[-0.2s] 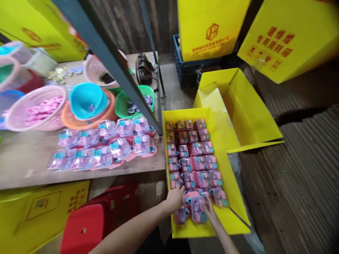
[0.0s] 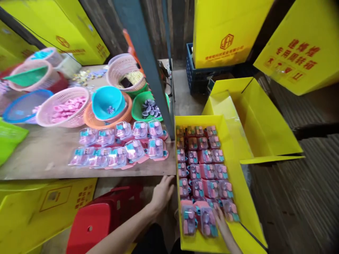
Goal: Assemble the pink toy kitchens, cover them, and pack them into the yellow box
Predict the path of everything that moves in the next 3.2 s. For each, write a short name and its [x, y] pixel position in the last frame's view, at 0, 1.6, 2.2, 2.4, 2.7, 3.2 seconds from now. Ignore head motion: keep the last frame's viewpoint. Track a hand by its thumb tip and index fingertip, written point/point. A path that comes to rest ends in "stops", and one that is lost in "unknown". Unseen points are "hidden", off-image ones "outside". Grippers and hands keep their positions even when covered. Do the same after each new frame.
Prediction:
pink toy kitchen: [136, 152] [162, 170] [227, 214] [226, 217] [227, 218] [222, 217]
pink toy kitchen: [157, 149] [237, 197] [240, 201] [237, 205] [239, 210] [233, 210]
left hand: [172, 186]/[174, 177] [165, 168]/[162, 158] [238, 219]/[227, 200] [235, 224]/[226, 204] [230, 225]/[224, 210] [206, 184]/[206, 176]
right hand: [215, 208]/[214, 203] [239, 197]/[249, 185] [244, 210]/[255, 197] [239, 211]/[248, 201] [243, 219]/[248, 203] [228, 201]/[225, 189]

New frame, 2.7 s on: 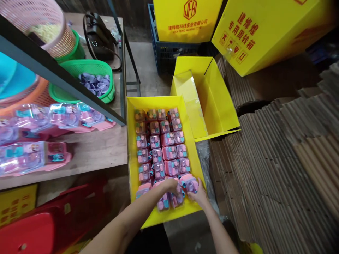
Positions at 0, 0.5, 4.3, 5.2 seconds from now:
pink toy kitchen: [190, 184] [182, 187] hidden [191, 191]
pink toy kitchen: [66, 116] [66, 116] [45, 166] [173, 171]
pink toy kitchen: [94, 116] [94, 116] [77, 141] [188, 160]
left hand: [179, 201]/[177, 189] [155, 171]/[157, 163] [27, 159]/[45, 159] [179, 170]/[177, 163]
right hand: [190, 192]/[197, 177] [177, 181]/[176, 171] [52, 152]/[65, 129] [186, 162]/[199, 156]

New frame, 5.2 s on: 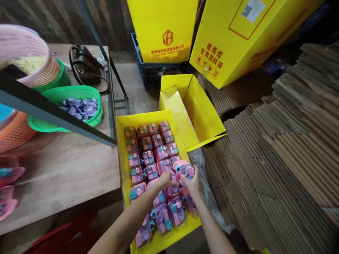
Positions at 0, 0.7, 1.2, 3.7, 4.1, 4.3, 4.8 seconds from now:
pink toy kitchen: [184, 171] [182, 180] [185, 184] stops
pink toy kitchen: outside outside outside [135, 175] stops
pink toy kitchen: outside outside outside [150, 171] [151, 172] [154, 172] [153, 175]
left hand: [177, 184]/[173, 176] [173, 189]/[170, 176] [135, 189]/[134, 176] [140, 169]/[137, 168] [146, 173]/[146, 160] [150, 178]/[153, 162] [151, 176]/[152, 166]
right hand: [183, 174]/[194, 165] [181, 182]/[187, 171] [165, 184]/[167, 173] [145, 177]/[157, 164] [154, 166]/[156, 163] [155, 164]/[155, 163] [164, 157]/[169, 152]

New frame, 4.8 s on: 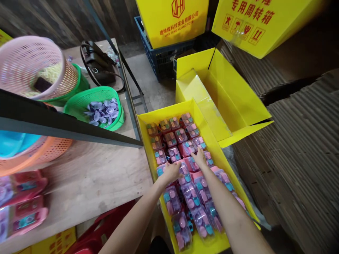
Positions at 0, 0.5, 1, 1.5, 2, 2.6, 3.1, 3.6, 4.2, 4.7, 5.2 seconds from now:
pink toy kitchen: [193, 162] [186, 149] [187, 148] [190, 151] [136, 189] [110, 195] [109, 193] [109, 195] [108, 195] [107, 197] [110, 195]
clear plastic cover: hidden [186, 148] [188, 147] [193, 151] [143, 183] [121, 189] [123, 186] [123, 187] [122, 187] [117, 189] [117, 186]
left hand: [183, 176]/[182, 164] [186, 177]/[186, 163] [190, 183]/[191, 169] [182, 178]/[176, 161] [142, 197]/[112, 187] [125, 202]/[92, 198] [124, 199]/[97, 198] [122, 198]/[99, 197] [121, 196]/[100, 196] [123, 199]/[98, 196] [125, 202]/[102, 187]
right hand: [192, 153]/[197, 147] [183, 154]/[191, 145] [186, 153]/[194, 145] [190, 158]/[200, 146] [142, 202]/[144, 179] [113, 204]/[107, 187] [102, 206]/[101, 183] [101, 206]/[100, 188] [100, 206]/[96, 193] [100, 209]/[95, 198] [96, 202]/[94, 188]

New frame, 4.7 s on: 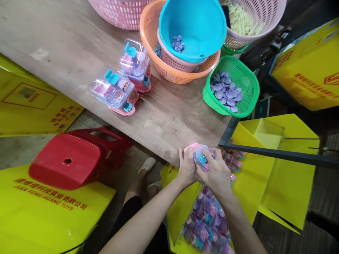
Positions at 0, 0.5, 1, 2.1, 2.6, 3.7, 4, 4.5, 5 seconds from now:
pink toy kitchen: [216, 185] [216, 185] [216, 185] [216, 185] [216, 185] [216, 185] [217, 180] [222, 187] [229, 173]
pink toy kitchen: [199, 157] [205, 159] [204, 154] [197, 149] stops
clear plastic cover: [203, 157] [209, 157] [218, 152] [209, 129] stops
left hand: [205, 171]/[195, 149] [209, 176]/[202, 146] [207, 169]/[203, 143] [214, 176]/[230, 161] [225, 192]/[236, 186] [223, 187]/[229, 178] [226, 193]/[235, 184] [222, 189]/[234, 184] [228, 179]/[232, 172]
right hand: [200, 164]/[201, 152] [204, 158]/[210, 146] [219, 156]/[227, 143] [232, 176]/[234, 169] [227, 171]/[227, 170] [222, 153]/[222, 152] [225, 155]/[222, 154] [239, 192]/[233, 174] [237, 182]/[243, 175]

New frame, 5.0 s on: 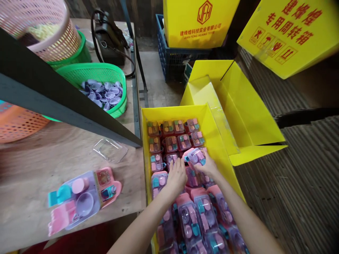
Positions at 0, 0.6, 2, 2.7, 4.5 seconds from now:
pink toy kitchen: [194, 157] [191, 157] [191, 157] [208, 156] [191, 159]
left hand: [183, 174]/[183, 161] [189, 183]/[191, 178] [192, 186]/[196, 183] [192, 185]/[197, 179] [188, 164]/[187, 159]
right hand: [196, 165]/[199, 151] [189, 159]/[195, 150] [191, 161]/[197, 150] [213, 161]/[219, 151] [192, 166]/[194, 152]

